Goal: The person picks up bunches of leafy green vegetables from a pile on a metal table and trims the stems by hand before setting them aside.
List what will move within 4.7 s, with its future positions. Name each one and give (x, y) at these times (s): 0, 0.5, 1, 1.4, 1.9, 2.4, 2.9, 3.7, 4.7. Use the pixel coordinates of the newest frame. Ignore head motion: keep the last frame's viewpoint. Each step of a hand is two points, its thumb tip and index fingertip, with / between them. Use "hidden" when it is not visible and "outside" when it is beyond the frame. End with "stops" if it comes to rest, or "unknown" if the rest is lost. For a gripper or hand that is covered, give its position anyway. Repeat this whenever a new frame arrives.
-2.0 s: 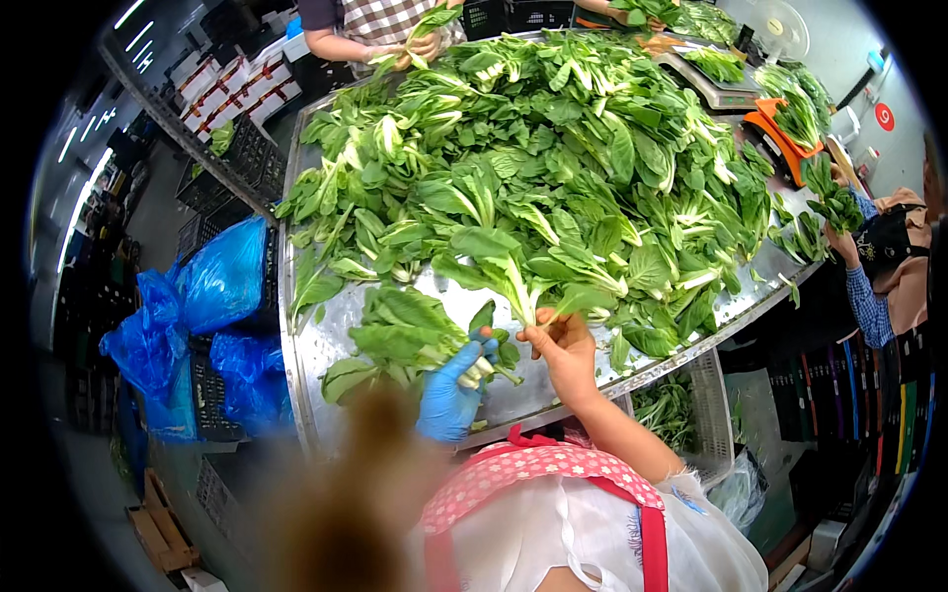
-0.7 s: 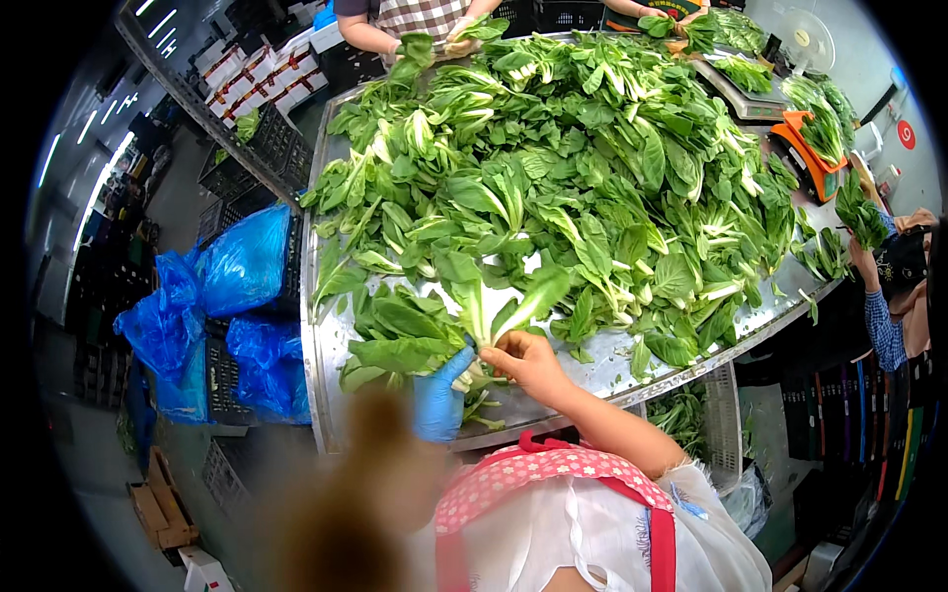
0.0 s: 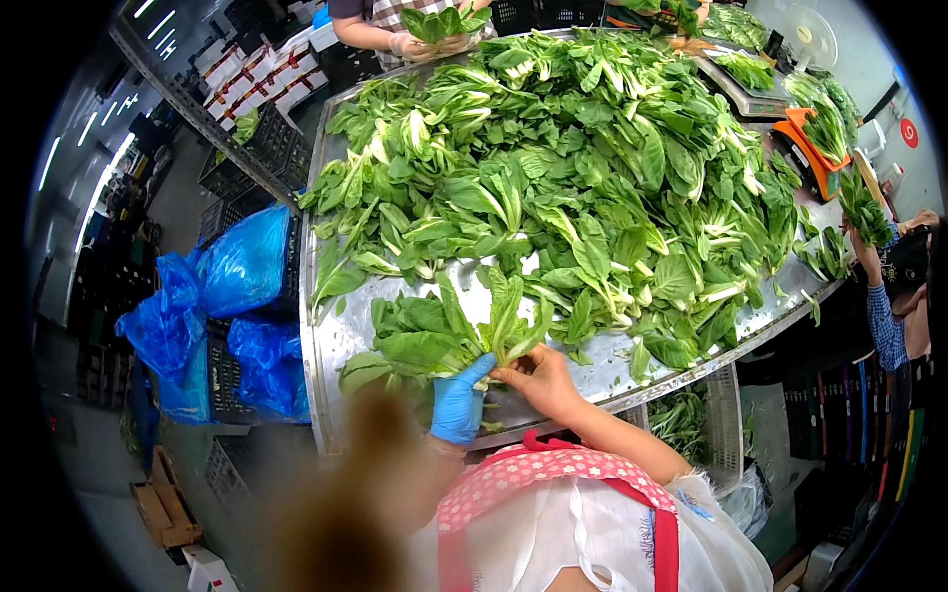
bunch of bok choy: (432, 340) (394, 327) (443, 336) (494, 325) (477, 317) (493, 318) (512, 318) (453, 277) (667, 263)
small bok choy: hidden hidden hidden hidden (589, 276) (524, 325) (561, 315) hidden hidden
left hand: (488, 359)/(475, 333) (432, 347)/(422, 334) (475, 352)/(470, 335) (521, 367)/(515, 341) (503, 353)/(504, 348) (523, 358)/(517, 336) (544, 360)/(526, 332) (484, 306)/(480, 299) (639, 357)/(626, 287)
right hand: (494, 371)/(511, 370) (502, 372)/(504, 369) (512, 367)/(510, 356) (524, 385)/(534, 341) (610, 311)/(626, 294) (520, 357)/(538, 340) (555, 339)/(550, 332) (537, 406)/(534, 393) (647, 272)/(595, 268)

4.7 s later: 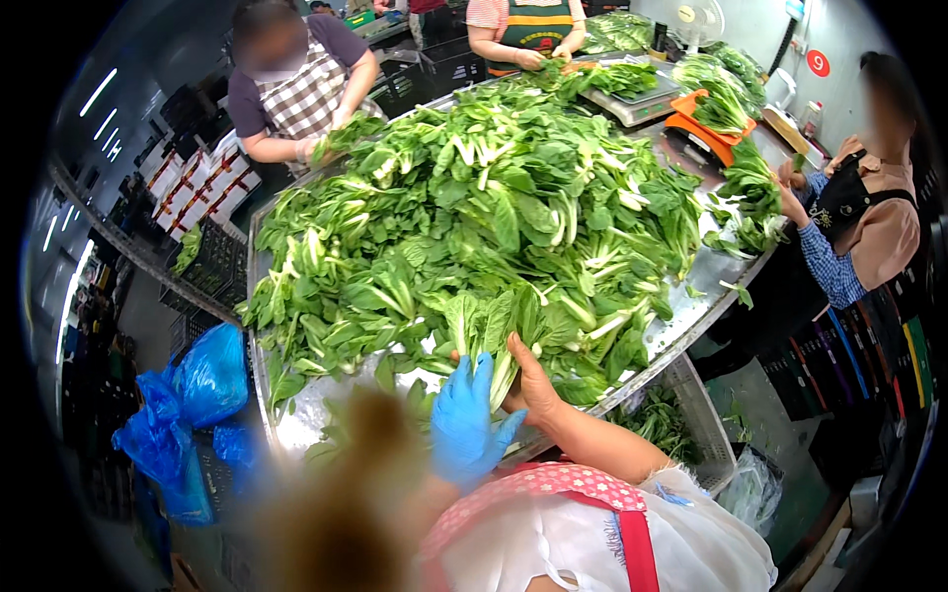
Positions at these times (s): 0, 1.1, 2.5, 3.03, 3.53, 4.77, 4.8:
bunch of bok choy: (489, 337) (730, 240) (725, 256) (717, 249) (713, 258) stops
left hand: (519, 412)/(483, 357) (543, 381)/(538, 360) (529, 412)/(525, 389) (495, 436)/(487, 413) (490, 415)/(446, 364) (422, 418)/(410, 393) (442, 421)/(431, 393)
right hand: (512, 334)/(471, 340) (736, 256)/(744, 242) (722, 285)/(737, 249) (710, 272)/(725, 244) (563, 339)/(566, 303) (539, 391)/(539, 377) (536, 385)/(539, 370)

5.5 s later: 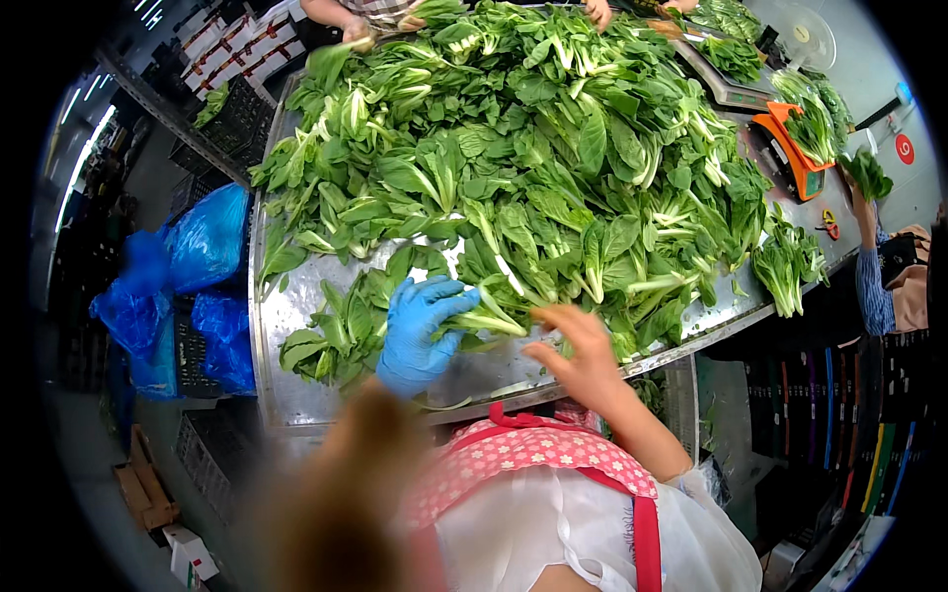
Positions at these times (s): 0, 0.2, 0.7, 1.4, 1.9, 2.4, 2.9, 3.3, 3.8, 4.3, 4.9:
small bok choy: (477, 314) (485, 296) (513, 307) (530, 296) (481, 323) (462, 327) (432, 325) (444, 315) (433, 301) hidden hidden
small bok choy: (595, 258) (595, 258) (595, 258) (595, 258) (595, 258) (595, 258) (595, 258) (595, 258) (605, 261) (517, 275) (475, 304)
left hand: (452, 336)/(472, 296) (446, 312)/(436, 261) (500, 343)/(494, 328) (472, 334)/(482, 331) (478, 341)/(480, 333) (482, 340)/(485, 332) (460, 342)/(456, 330) (474, 337)/(468, 323) (455, 321)/(455, 314) (444, 318)/(440, 309) (490, 330)/(486, 319)
right hand: (537, 337)/(546, 310) (525, 319)/(521, 312) (510, 345)/(517, 333) (509, 349)/(516, 341) (501, 357)/(503, 341) (520, 330)/(517, 325) (486, 346)/(492, 330) (491, 329)/(486, 339) (598, 297)/(609, 283) (553, 298)/(550, 280) (514, 342)/(519, 330)

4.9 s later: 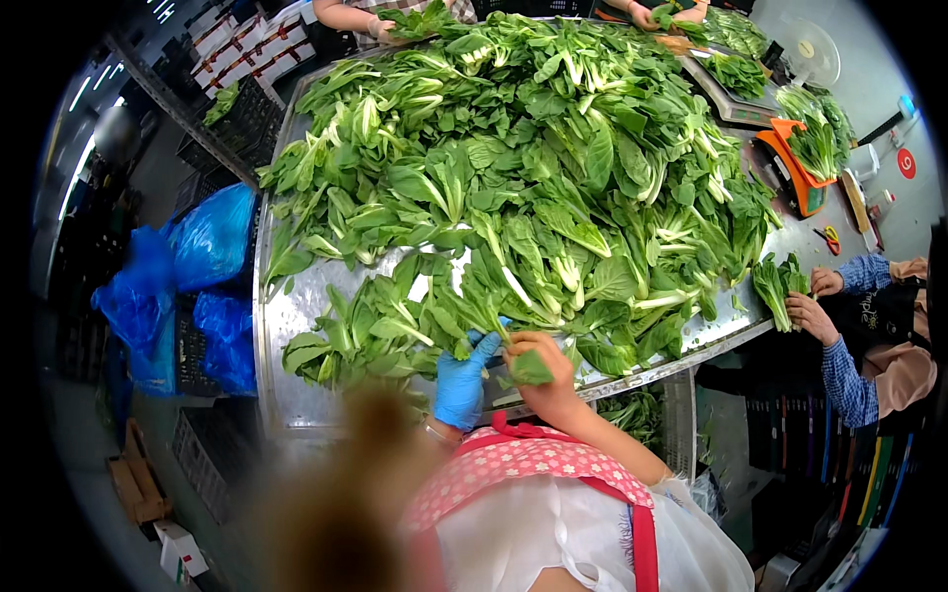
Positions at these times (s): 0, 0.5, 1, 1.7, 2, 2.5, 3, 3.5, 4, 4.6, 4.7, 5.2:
small bok choy: (480, 314) (429, 322) (363, 323) (380, 322) (387, 321) (426, 332) (370, 333) (388, 325) (389, 315) (389, 324) (393, 326) (413, 327)
small bok choy: hidden hidden hidden hidden hidden hidden (463, 264) (472, 280) (432, 285) (438, 301) (439, 301) (465, 303)
left hand: (494, 339)/(489, 328) (475, 343)/(479, 323) (395, 345)/(388, 314) (406, 355)/(404, 323) (410, 352)/(412, 316) (414, 347)/(454, 354) (382, 346)/(405, 334) (426, 335)/(430, 321) (430, 332)/(418, 318) (428, 347)/(427, 334) (441, 348)/(436, 332) (457, 346)/(444, 326)
right hand: (517, 352)/(522, 340) (521, 338)/(519, 336) (517, 311)/(528, 299) (479, 300)/(489, 298) (493, 301)/(500, 294) (464, 338)/(465, 336) (472, 300)/(480, 289) (490, 329)/(494, 305) (479, 372)/(475, 345) (468, 346)/(476, 343) (467, 348)/(476, 345) (472, 360)/(475, 355)

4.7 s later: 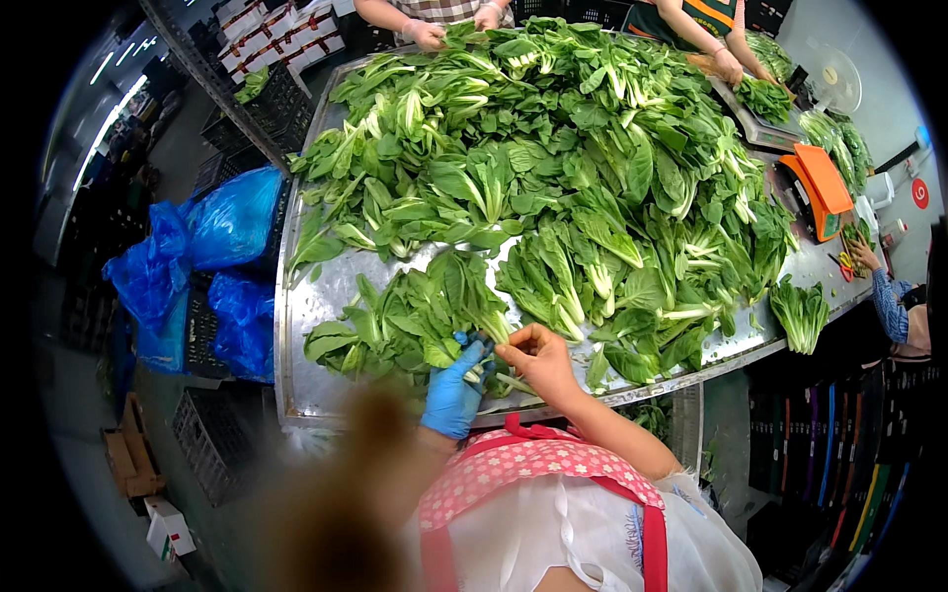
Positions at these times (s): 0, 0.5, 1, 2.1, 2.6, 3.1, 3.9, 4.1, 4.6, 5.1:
heap of loose green leaves: (379, 329) (379, 329) (379, 329) (432, 329) (464, 266) (742, 445) hidden hidden hidden hidden
small bok choy: (427, 320) (446, 323) (423, 322) hidden hidden hidden hidden hidden hidden hidden
small bok choy: (474, 299) (500, 303) (474, 304) hidden hidden hidden hidden hidden hidden hidden
left hand: (473, 345)/(468, 329) (489, 344)/(477, 324) (461, 342)/(453, 329) (387, 337)/(373, 315) (418, 330)/(463, 313) (595, 367)/(609, 363) (547, 324)/(514, 274) (539, 308)/(507, 263) (529, 298)/(505, 252) (507, 380)/(521, 351)
right hand: (499, 347)/(508, 344) (503, 359)/(506, 355) (524, 344)/(520, 338) (438, 361)/(471, 306) (463, 342)/(509, 293) (699, 467)/(723, 464) (578, 303)/(597, 275) (567, 299)/(591, 270) (578, 294)/(589, 269) (554, 305)/(564, 302)

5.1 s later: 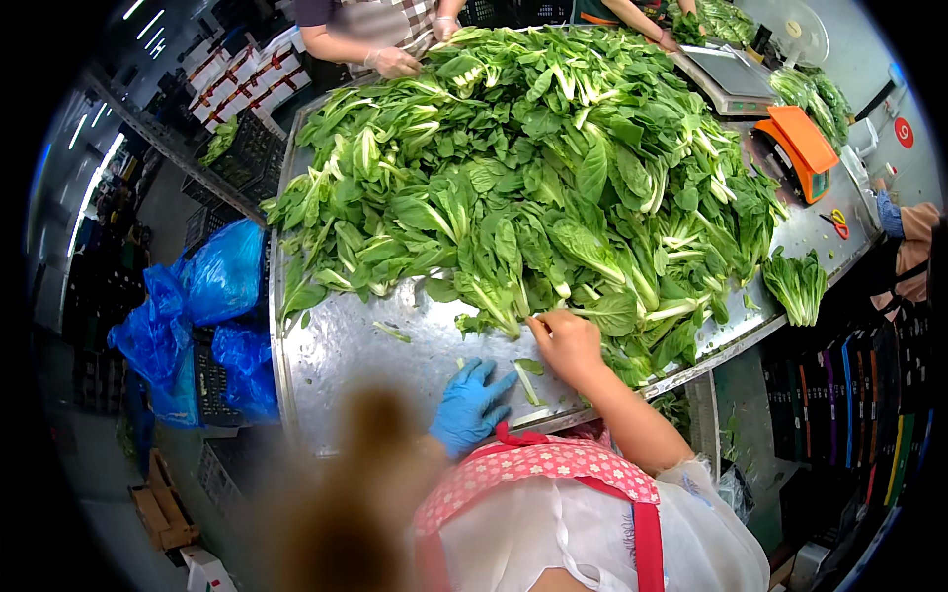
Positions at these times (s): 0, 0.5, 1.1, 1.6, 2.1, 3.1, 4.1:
long-leaved bok choy: (498, 290) (509, 277) (477, 307) (475, 309) (430, 317) (379, 329) (440, 332)
bok choy head: hidden hidden hidden hidden hidden (557, 279) (496, 315)
left hand: (499, 402)/(507, 372) (447, 381)/(445, 361) (468, 362)/(470, 348) (465, 365)/(464, 352) (442, 364)/(437, 348) (429, 363)/(424, 346) (469, 360)/(474, 351)
right hand: (535, 321)/(545, 317) (521, 325)/(520, 327) (491, 369)/(501, 367) (486, 368)/(487, 369) (467, 384)/(477, 365) (518, 308)/(511, 311) (495, 362)/(495, 357)

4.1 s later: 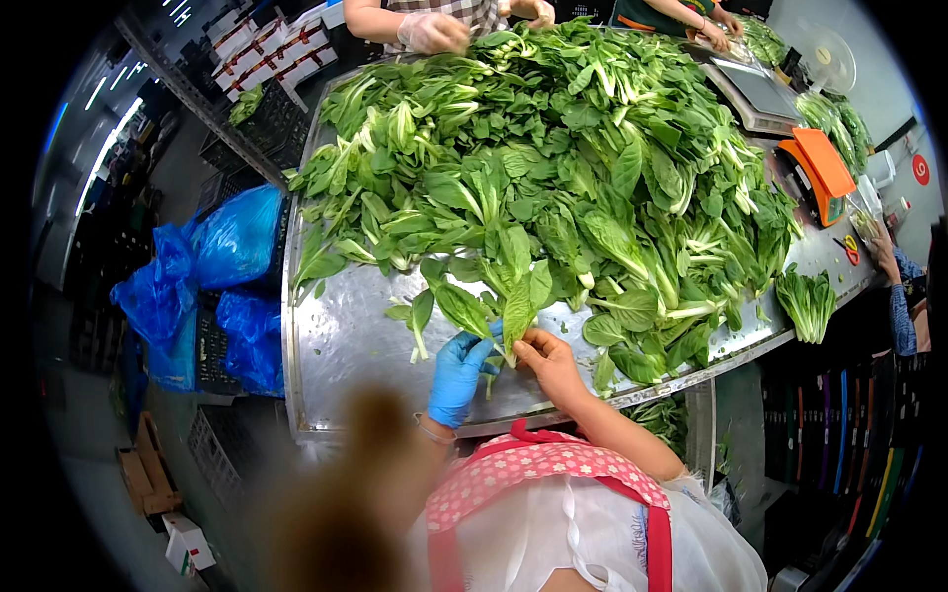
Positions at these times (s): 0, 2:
long-leaved bok choy: (462, 311) (385, 335)
bok choy head: (518, 299) (427, 281)
left hand: (489, 341)/(494, 333) (449, 334)/(443, 328)

